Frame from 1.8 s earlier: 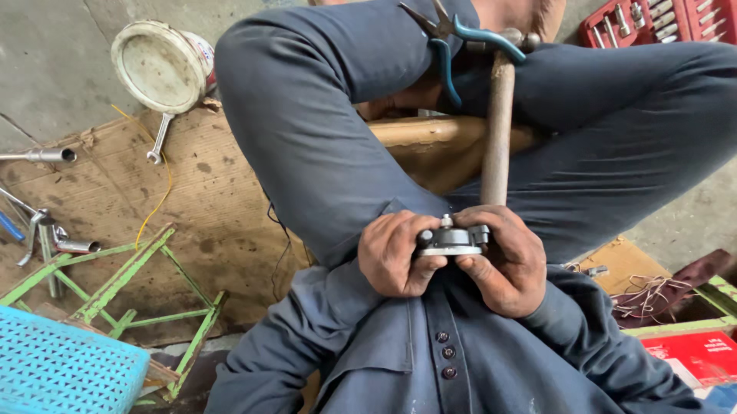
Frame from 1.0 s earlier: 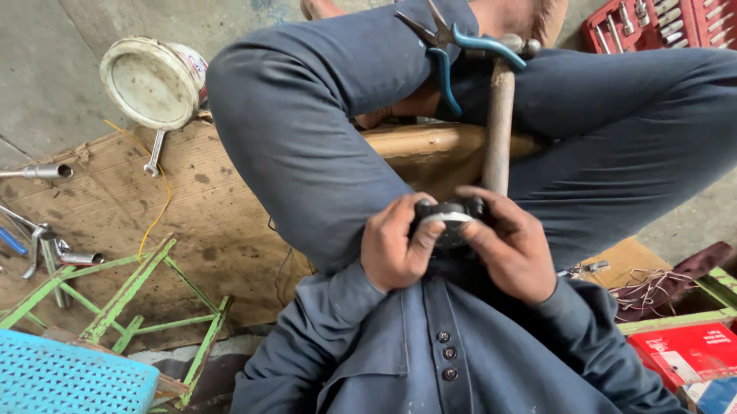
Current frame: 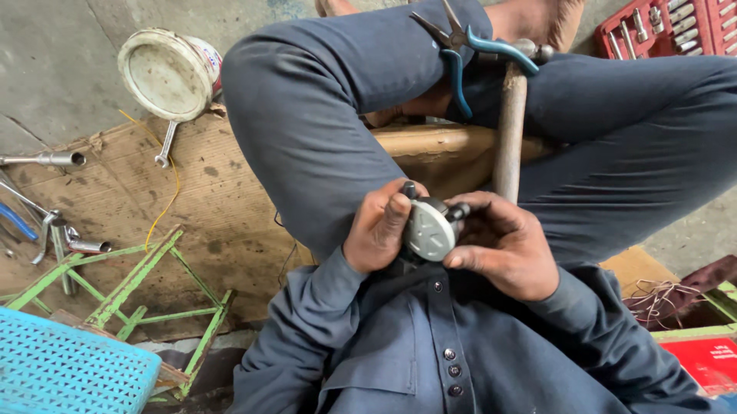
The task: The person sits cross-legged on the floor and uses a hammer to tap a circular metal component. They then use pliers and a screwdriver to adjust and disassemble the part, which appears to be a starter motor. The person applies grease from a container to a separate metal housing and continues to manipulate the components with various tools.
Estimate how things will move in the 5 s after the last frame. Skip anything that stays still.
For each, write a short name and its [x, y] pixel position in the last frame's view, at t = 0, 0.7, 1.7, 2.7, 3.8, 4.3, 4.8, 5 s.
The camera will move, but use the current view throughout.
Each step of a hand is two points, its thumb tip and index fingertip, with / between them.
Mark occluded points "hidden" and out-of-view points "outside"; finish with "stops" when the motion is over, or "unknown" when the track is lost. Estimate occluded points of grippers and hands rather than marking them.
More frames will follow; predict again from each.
black gear motor with round silver cover: [428, 231] [413, 232] [420, 250] [426, 240] [465, 232] [486, 236] [456, 223] [443, 236]
wooden-handled ball-peen hammer: [511, 132] [511, 132] [535, 296] [571, 235] [476, 143] stops
left hand: [398, 200]/[427, 208] [389, 171]/[428, 213] [414, 221]/[420, 214] [404, 235]/[404, 216] [451, 265]/[441, 193] [461, 278]/[468, 203] [446, 232]/[436, 192] [411, 199]/[438, 185]
right hand: [450, 259]/[448, 204] [484, 204]/[479, 179] [535, 306]/[546, 265] [543, 264]/[574, 237] [514, 196]/[481, 171] [514, 159]/[470, 170] [503, 215]/[484, 184] [497, 269]/[496, 202]

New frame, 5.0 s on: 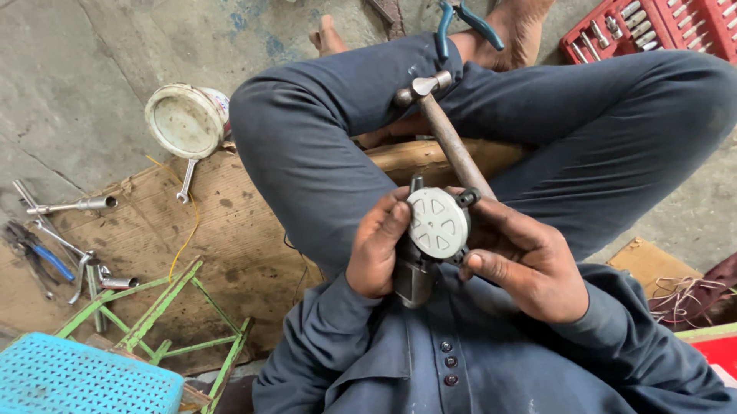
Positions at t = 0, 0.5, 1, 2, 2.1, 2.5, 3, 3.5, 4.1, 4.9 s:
black gear motor with round silver cover: [431, 236] [418, 237] [402, 233] [410, 232] [421, 237] [426, 226] [403, 185] [402, 169] [354, 167] [460, 116]
wooden-handled ball-peen hammer: [456, 151] [456, 151] [459, 162] [663, 331] [537, 234] [532, 228] [556, 228] [666, 300] [515, 140] [484, 227]
left hand: [399, 204]/[425, 192] [401, 192]/[447, 231] [388, 229]/[389, 203] [394, 221]/[387, 210] [405, 228]/[401, 216] [412, 218]/[402, 205] [370, 172]/[374, 164] [403, 168]/[383, 152] [338, 160]/[339, 151] [438, 90]/[446, 86]
right hand: [480, 261]/[474, 200] [473, 273]/[452, 211] [453, 183]/[467, 123] [585, 326]/[579, 301] [551, 273]/[557, 246] [531, 261]/[542, 240] [541, 269]/[549, 235] [668, 318]/[663, 298] [524, 199]/[527, 135] [488, 99]/[472, 89]

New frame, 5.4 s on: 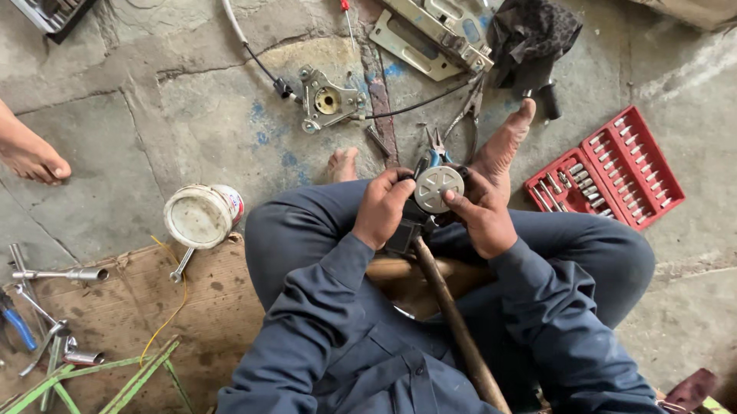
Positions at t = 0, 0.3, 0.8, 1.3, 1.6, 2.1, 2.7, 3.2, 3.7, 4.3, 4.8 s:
black gear motor with round silver cover: [430, 200] [429, 194] [435, 184] [431, 182] [381, 159] [388, 165] [425, 186] [394, 174] [419, 196] [446, 237] [442, 222]
wooden-handled ball-peen hammer: [448, 308] [448, 308] [448, 308] [448, 308] [448, 308] [448, 308] [448, 308] [455, 296] [544, 286] [508, 247] [529, 243]
left hand: [410, 182]/[417, 179] [408, 178]/[414, 178] [429, 182]/[414, 169] [437, 195]/[411, 171] [375, 162]/[360, 160] [374, 157]/[370, 157] [418, 174]/[413, 184] [385, 154]/[400, 158] [426, 192]/[412, 180] [451, 231]/[440, 207] [445, 227]/[436, 204]
right hand: [448, 193]/[443, 173] [446, 189]/[442, 168] [448, 190]/[443, 166] [453, 193]/[443, 158] [479, 166]/[468, 142] [457, 175]/[448, 164] [417, 226]/[451, 152] [431, 296]/[433, 238] [523, 290]/[514, 256] [501, 271]/[515, 231] [515, 256]/[528, 215]

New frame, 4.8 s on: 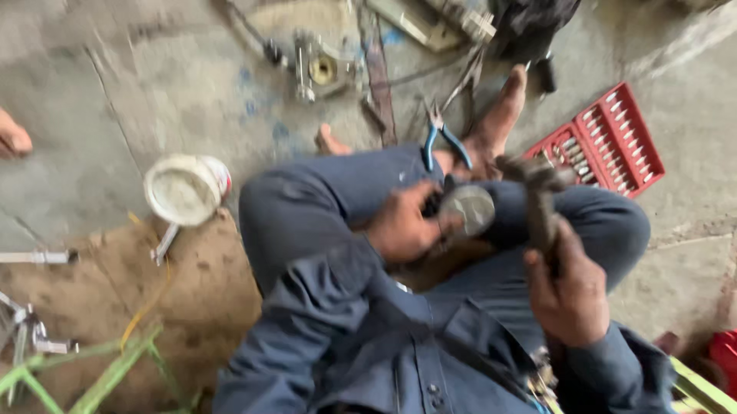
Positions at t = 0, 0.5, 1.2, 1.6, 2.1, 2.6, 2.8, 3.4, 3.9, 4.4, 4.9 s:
black gear motor with round silver cover: [458, 216] [366, 155] [404, 154] [406, 158] [405, 159] [412, 158] [389, 184] [337, 210] [333, 205] stops
wooden-handled ball-peen hammer: [545, 236] [498, 169] [480, 154] [461, 159] stops
blue-handled needle-nose pliers: [439, 131] [439, 131] [439, 131] [433, 135] [430, 142] [472, 125] [431, 134] [423, 214] [418, 253] stops
left hand: [463, 222]/[450, 197] [361, 146]/[357, 141] [410, 169]/[387, 149] [395, 183]/[389, 153] [392, 180]/[396, 154] [394, 171]/[398, 152] [378, 200]/[376, 183] [353, 238]/[337, 172] [351, 234]/[333, 166] stops
right hand: [533, 249]/[547, 209] [486, 167]/[489, 133] [430, 161]/[451, 164] [437, 166]/[442, 159] [436, 160]/[444, 161] [470, 185]/[457, 156] [423, 200]/[409, 169] [435, 270]/[437, 251] [432, 291]/[416, 256] [432, 288]/[415, 263] [434, 289]/[416, 266]

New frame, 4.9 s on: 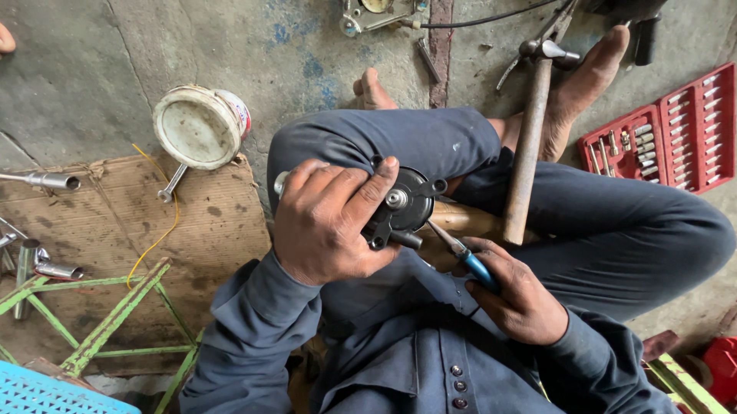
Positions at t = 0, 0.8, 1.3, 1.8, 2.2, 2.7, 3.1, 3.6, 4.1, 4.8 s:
blue-handled needle-nose pliers: [466, 256] [466, 267] [465, 270] [471, 263] [468, 263] [471, 260] [469, 259] [468, 261] [468, 262] [475, 272]
left hand: [398, 230]/[395, 153] [398, 246]/[397, 160] [394, 250]/[402, 167] [396, 232]/[397, 152] [399, 226]/[395, 146] [401, 230]/[395, 149] [399, 232]/[395, 152] [395, 233]/[393, 151] stops
right hand: [472, 288]/[458, 260] [475, 291]/[455, 256] [463, 292]/[453, 280] [467, 304]/[461, 273] [464, 300]/[458, 248] [461, 294]/[461, 243] [466, 296]/[458, 234] [467, 298]/[458, 239] [465, 299]/[456, 240] [467, 295]/[461, 277]

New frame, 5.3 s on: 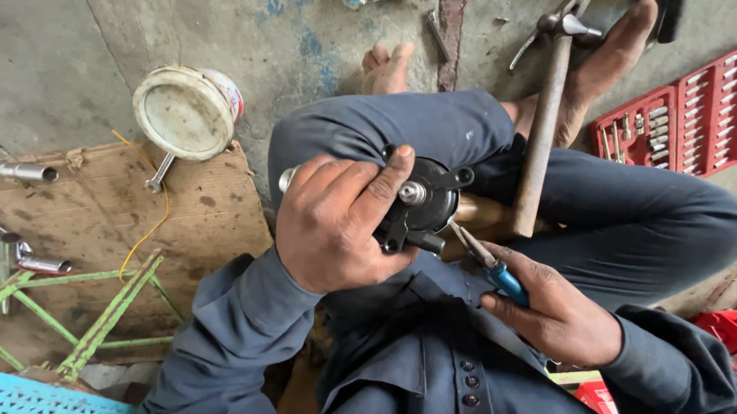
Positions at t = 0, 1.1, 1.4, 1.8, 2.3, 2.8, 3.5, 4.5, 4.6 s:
black gear motor with round silver cover: [402, 197] [419, 224] [457, 254] [425, 233] [403, 215] [404, 220] [405, 213] [403, 209] [400, 209]
blue-handled needle-nose pliers: [494, 267] [489, 253] [497, 264] [508, 280] [509, 265] [495, 255] [489, 253] [498, 248] [502, 252]
left hand: [407, 236]/[408, 143] [437, 257]/[430, 161] [463, 304]/[475, 200] [436, 271]/[442, 179] [415, 240]/[416, 170] [411, 246]/[419, 177] [408, 243]/[420, 168] stops
right hand: [482, 302]/[472, 248] [479, 287]/[461, 257] [500, 275]/[491, 239] [512, 334]/[505, 297] [528, 314]/[501, 289] [511, 302]/[490, 281] [487, 285]/[486, 266] [498, 289]/[506, 274] [496, 292]/[494, 261]

